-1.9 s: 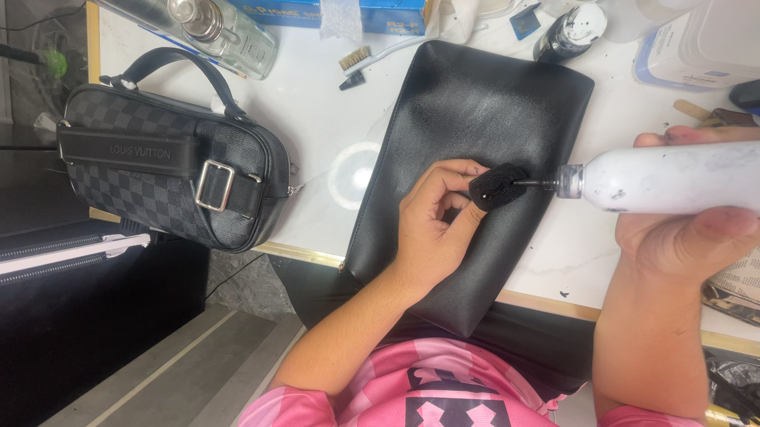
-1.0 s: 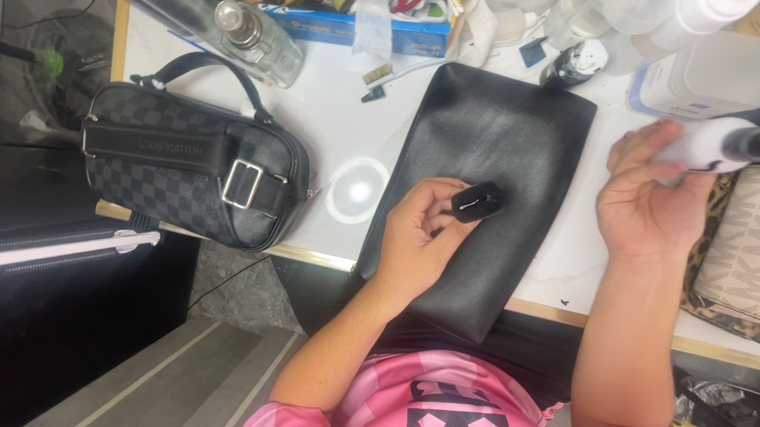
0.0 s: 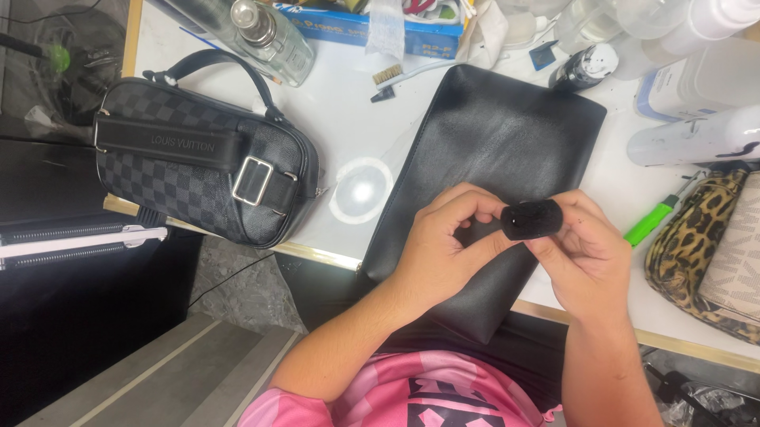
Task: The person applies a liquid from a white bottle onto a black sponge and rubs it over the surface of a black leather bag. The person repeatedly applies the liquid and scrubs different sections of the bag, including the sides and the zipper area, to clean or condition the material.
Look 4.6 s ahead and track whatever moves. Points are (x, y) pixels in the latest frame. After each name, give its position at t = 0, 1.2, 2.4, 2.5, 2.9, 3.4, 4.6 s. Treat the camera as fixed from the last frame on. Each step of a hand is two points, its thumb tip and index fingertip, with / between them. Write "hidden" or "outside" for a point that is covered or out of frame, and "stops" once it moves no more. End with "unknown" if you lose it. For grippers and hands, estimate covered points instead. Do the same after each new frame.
black sponge applicator: (531, 219) (599, 233) (457, 184) (468, 194) (485, 182) (576, 193) (507, 202)
plain black leather pouch: (489, 190) (487, 187) (501, 174) (502, 176) (503, 178) (494, 180) (491, 177)
left hand: (520, 236)/(507, 215) (439, 98)/(483, 101) (443, 68)/(496, 74) (450, 70)/(496, 78) (462, 86)/(498, 80) (449, 87)/(484, 79) (444, 87)/(480, 79)
right hand: (527, 235)/(532, 209) (576, 239)/(602, 222) (477, 192)/(472, 172) (487, 204)/(480, 186) (502, 203)/(501, 180) (569, 199)/(575, 183) (515, 210)/(521, 193)

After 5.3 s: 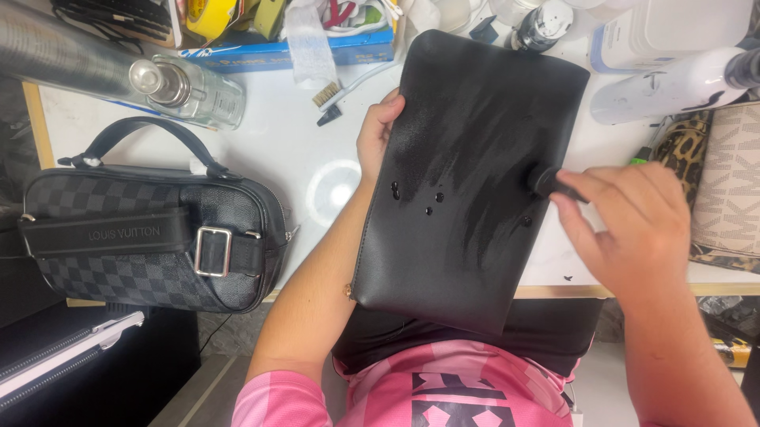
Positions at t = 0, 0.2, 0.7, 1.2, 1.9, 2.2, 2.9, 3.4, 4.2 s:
black sponge applicator: (547, 181) (493, 254) (534, 130) (408, 163) (400, 177) (390, 160) (377, 241) (385, 220) (439, 186)
left hand: (396, 101)/(431, 85) (396, 99)/(432, 85) (394, 102)/(425, 78) (396, 102)/(426, 76) (371, 85)/(419, 79) (367, 85)/(418, 79) (385, 88)/(422, 88) (410, 92)/(438, 86) (399, 91)/(426, 75)
right hand: (550, 204)/(559, 187) (507, 270)/(509, 250) (531, 140)/(545, 127) (420, 175)/(419, 154) (398, 186)/(395, 168) (407, 174)/(402, 156) (391, 250)/(381, 233) (402, 228)/(387, 211) (448, 197)/(448, 181)

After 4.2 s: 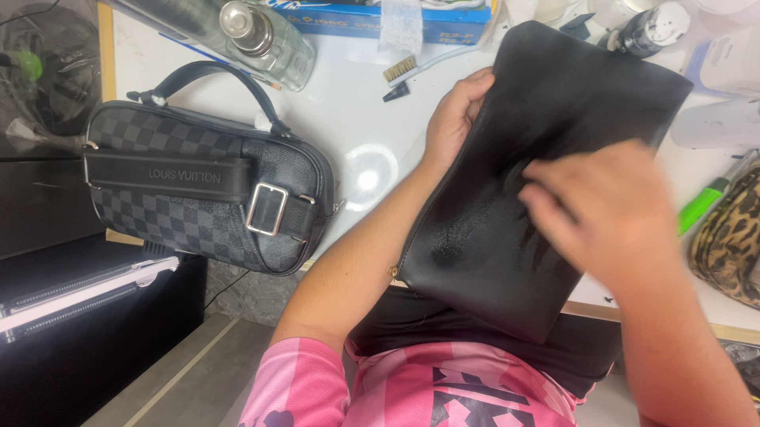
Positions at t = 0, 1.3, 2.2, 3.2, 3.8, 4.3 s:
black sponge applicator: (521, 180) (679, 123) (425, 248) (421, 261) (547, 216) (561, 244)
right hand: (528, 194)/(535, 177) (676, 151)/(693, 139) (446, 264)/(439, 241) (440, 281)/(425, 261) (553, 228)/(558, 209) (566, 259)/(570, 238)

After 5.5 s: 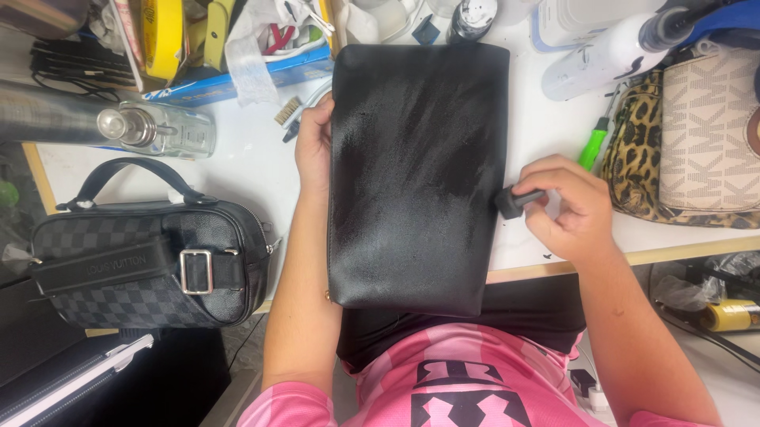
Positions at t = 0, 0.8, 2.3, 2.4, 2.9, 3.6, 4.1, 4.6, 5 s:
black sponge applicator: (514, 202) (464, 265) (448, 251) (462, 299) (387, 160) (296, 282) (319, 278) (350, 147) (397, 83)
plain black leather pouch: (416, 178) (412, 174) (419, 171) (418, 172) (417, 171) (425, 161) (422, 160) (404, 172) (401, 172)
left hand: (323, 102)/(349, 82) (323, 94)/(345, 80) (328, 93)/(343, 79) (327, 96)/(344, 80) (327, 96)/(348, 78) (334, 95)/(352, 74) (330, 93)/(354, 74) (297, 86)/(347, 87) (292, 80)/(337, 100)
right hand: (529, 196)/(518, 181) (473, 274)/(470, 248) (458, 263)/(456, 245) (464, 307)/(459, 289) (393, 174)/(396, 155) (311, 292)/(297, 276) (338, 279)/(323, 269) (367, 159)/(363, 145) (401, 102)/(394, 88)

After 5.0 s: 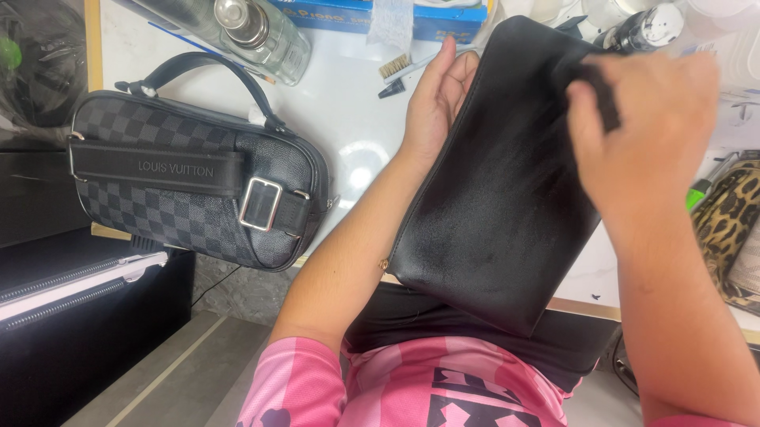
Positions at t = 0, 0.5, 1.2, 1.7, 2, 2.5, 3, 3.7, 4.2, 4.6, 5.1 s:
black sponge applicator: (590, 83) (458, 207) (449, 203) (401, 271) (434, 307) (590, 244) (628, 326) (626, 302) (716, 232) (682, 152) (622, 102)
plain black leather pouch: (522, 176) (529, 175) (526, 174) (540, 167) (539, 171) (534, 184) (499, 234) (463, 220) (495, 223) (470, 246) (490, 239)
left hand: (447, 37)/(486, 77) (435, 34)/(472, 83) (438, 40)/(459, 86) (493, 62)/(482, 91) (494, 66)/(472, 93) (493, 61)/(484, 90) (431, 164)/(434, 173) (365, 177)/(427, 149) (505, 201)/(567, 200) (501, 231)/(549, 225) (542, 290)/(583, 311)
right hand: (581, 105)/(586, 87) (467, 209)/(460, 194) (460, 222)/(456, 202) (416, 283)/(399, 263) (458, 324)/(437, 301) (601, 256)/(615, 243) (651, 344)/(647, 323) (644, 324)/(637, 302) (742, 258)/(732, 234) (715, 172)/(702, 142) (644, 103)/(640, 81)

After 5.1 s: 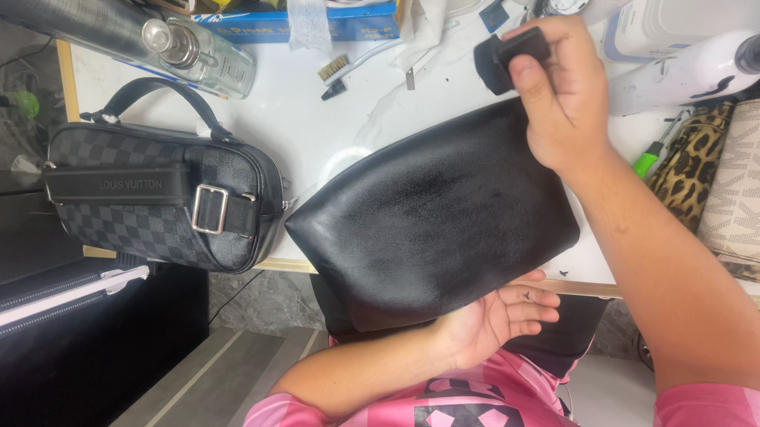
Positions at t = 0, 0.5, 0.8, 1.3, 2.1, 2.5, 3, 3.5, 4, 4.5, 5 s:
white squeeze bottle with black nozzle: (686, 75) (686, 75) (686, 75) (686, 75) (676, 158) (659, 196) (658, 212) (654, 217) (660, 226) (663, 220) (665, 188)
black sponge applicator: (506, 61) (590, 151) (533, 226) (497, 216) (479, 198) (479, 198) (479, 193) (474, 190) (467, 188) stops
plain black leather pouch: (437, 216) (430, 172) stops
left hand: (498, 261)/(541, 277) (555, 313)/(553, 297) (523, 252)/(508, 204) (485, 227)/(485, 202) (460, 216)/(455, 192) (461, 212)/(459, 189) (459, 209)/(457, 185) (453, 204)/(448, 190) (449, 201)/(441, 190) stops
right hand: (520, 58)/(520, 39) (605, 173)/(619, 152) (541, 243)/(548, 224) (712, 170)/(605, 128) (699, 191)/(684, 142) (699, 237)/(697, 167) (680, 254)/(705, 180) (662, 265)/(710, 187) (653, 266)/(717, 190) (650, 253)/(704, 190) (690, 230)/(696, 161)

